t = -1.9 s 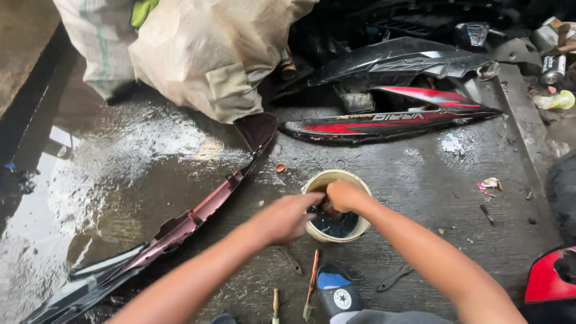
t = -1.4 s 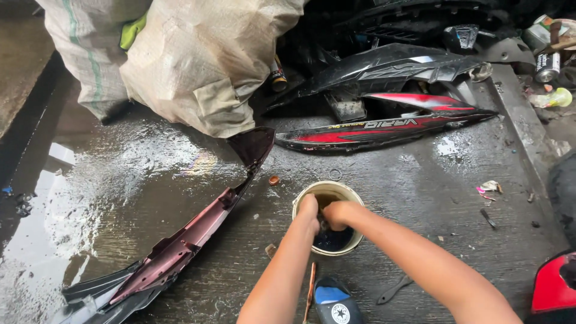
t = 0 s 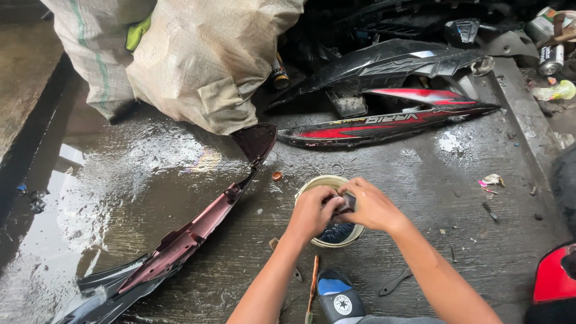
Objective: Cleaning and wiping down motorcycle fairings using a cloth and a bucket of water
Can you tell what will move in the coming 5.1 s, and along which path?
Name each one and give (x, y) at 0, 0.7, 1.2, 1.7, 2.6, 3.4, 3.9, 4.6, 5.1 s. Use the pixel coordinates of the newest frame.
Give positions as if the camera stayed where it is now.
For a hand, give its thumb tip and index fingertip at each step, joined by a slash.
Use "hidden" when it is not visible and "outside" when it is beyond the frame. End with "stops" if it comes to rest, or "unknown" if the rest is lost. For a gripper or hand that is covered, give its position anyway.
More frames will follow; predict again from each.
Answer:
small pinkish-purple cloth: (344, 203) (319, 216) (352, 195) (334, 192) (337, 193) (340, 189) (347, 195) (346, 189) (339, 182)
left hand: (339, 201)/(339, 198) (299, 195)/(300, 192) (334, 209)/(334, 191) (325, 200)/(327, 202) (324, 193)/(313, 168) (319, 174)/(316, 176) (332, 209)/(339, 187) (334, 178)/(330, 178) (340, 208)/(326, 176)
right hand: (337, 221)/(341, 197) (325, 213)/(322, 215) (361, 192)/(351, 194) (353, 191)/(342, 173) (365, 185)/(350, 176) (360, 176)/(357, 181) (351, 176)/(363, 166) (353, 194)/(345, 181) (344, 187)/(339, 172)

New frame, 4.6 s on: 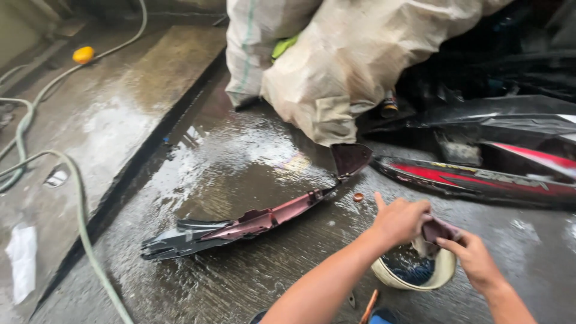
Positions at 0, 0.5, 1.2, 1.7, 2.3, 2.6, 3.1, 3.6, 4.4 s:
maroon and black motorcycle fairing: (258, 221) (258, 221) (258, 221) (258, 221) (258, 221) (258, 221) (256, 218) (265, 215) (275, 218)
small pinkish-purple cloth: (436, 234) (428, 225) (448, 239) (420, 253) (415, 248) (413, 246) (422, 250) (410, 241) (416, 245)
left hand: (428, 218)/(423, 217) (424, 250)/(416, 214) (426, 240)/(429, 235) (385, 249)/(393, 239) (171, 233)/(151, 245) (175, 237)/(187, 242) (205, 258)/(214, 254) (217, 272)/(226, 266) (255, 229)/(252, 237)
right hand: (441, 243)/(434, 227) (432, 232)/(430, 215) (456, 246)/(468, 249) (429, 267)/(411, 252) (414, 253)/(412, 240) (411, 256)/(409, 242) (408, 249)/(404, 238) (414, 249)/(405, 235) (417, 254)/(410, 239)

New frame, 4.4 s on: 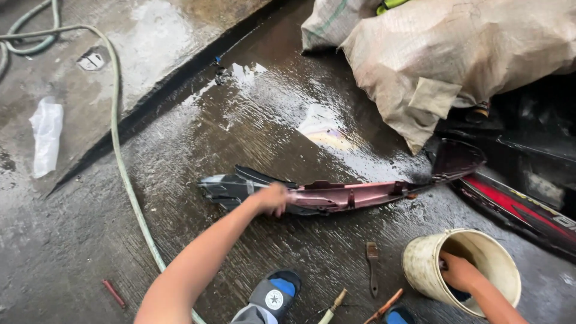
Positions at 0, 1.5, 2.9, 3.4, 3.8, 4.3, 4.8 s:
maroon and black motorcycle fairing: (328, 198) (303, 74) (261, 192) (267, 195) (264, 191) (258, 189) (263, 194)
small pinkish-purple cloth: (443, 264) (441, 265) (504, 260) (328, 239) (306, 258) (292, 245) (313, 278)
left hand: (293, 199)/(287, 205) (293, 153)/(293, 139) (291, 223)/(285, 227) (296, 249)/(299, 242) (298, 251)/(298, 242) (298, 250)/(301, 245) (309, 259)/(308, 250)
right hand: (442, 272)/(436, 256) (445, 275)/(445, 258) (519, 261)/(499, 251) (332, 244)/(317, 228) (316, 266)/(303, 256) (296, 250)/(287, 241) (325, 282)/(310, 277)

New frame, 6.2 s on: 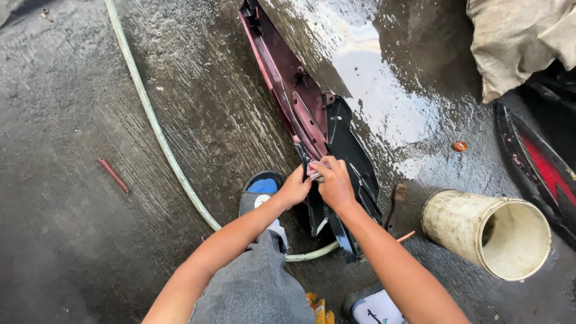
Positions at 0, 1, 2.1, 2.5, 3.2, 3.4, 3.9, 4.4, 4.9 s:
maroon and black motorcycle fairing: (292, 90) (299, 86) (310, 92) (313, 98) (312, 104) (312, 101) (304, 100) stops
small pinkish-purple cloth: (316, 171) (309, 161) (331, 217) (332, 259) (328, 255) (329, 265) (309, 224) (332, 207) (333, 218)
left hand: (315, 178)/(318, 168) (313, 178)/(316, 166) (315, 178)/(312, 172) (320, 186)/(312, 172) (318, 189)/(309, 180) (317, 187)/(309, 179) (314, 188)/(306, 179) (315, 191)/(306, 180) (315, 189)/(302, 175)
right hand: (321, 177)/(311, 167) (313, 165)/(306, 156) (333, 222)/(326, 212) (338, 263)/(330, 251) (335, 263)/(327, 249) (341, 274)/(327, 258) (312, 229)/(305, 218) (334, 213)/(333, 200) (339, 225)/(332, 213)

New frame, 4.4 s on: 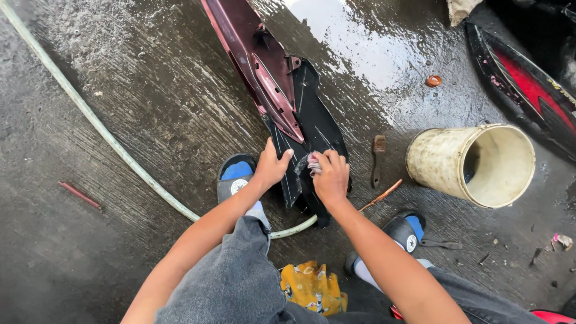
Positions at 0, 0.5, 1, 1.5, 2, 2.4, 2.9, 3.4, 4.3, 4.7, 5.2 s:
small pinkish-purple cloth: (314, 164) (318, 174) (319, 178) (316, 157) (316, 152) (331, 172) (335, 169) (338, 173) (337, 157) (336, 147) (330, 128)
left hand: (292, 151)/(282, 143) (291, 150)/(277, 139) (291, 147)/(277, 136) (291, 149)/(280, 140) (292, 151)/(279, 139) (292, 149)/(279, 139) (291, 150)/(278, 139) (290, 149)/(278, 140) (290, 150)/(276, 140) (288, 147)/(276, 135) (292, 145)/(276, 133)
right hand: (318, 169)/(314, 156) (326, 180)/(316, 169) (322, 186)/(319, 173) (319, 163)/(316, 151) (322, 156)/(315, 144) (330, 178)/(326, 166) (337, 173)/(333, 166) (338, 175)/(335, 169) (341, 163)/(336, 153) (333, 145)/(341, 142) (326, 139)/(332, 122)

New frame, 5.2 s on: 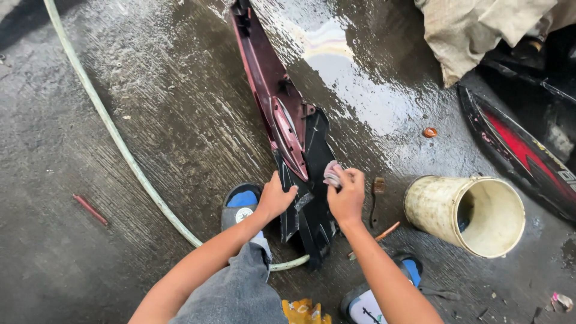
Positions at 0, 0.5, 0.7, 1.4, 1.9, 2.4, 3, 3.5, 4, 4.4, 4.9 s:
small pinkish-purple cloth: (333, 175) (309, 140) (309, 158) (309, 134) (334, 124) (333, 143) (333, 144) (329, 143) (329, 140) (330, 143) (326, 135)
right hand: (329, 185)/(334, 170) (318, 150)/(308, 135) (323, 163)/(306, 154) (318, 137)/(309, 126) (330, 130)/(325, 121) (330, 147)/(328, 136) (331, 146)/(331, 136) (330, 146)/(328, 135) (331, 140)/(327, 133) (332, 144)/(331, 130) (327, 125)/(325, 127)

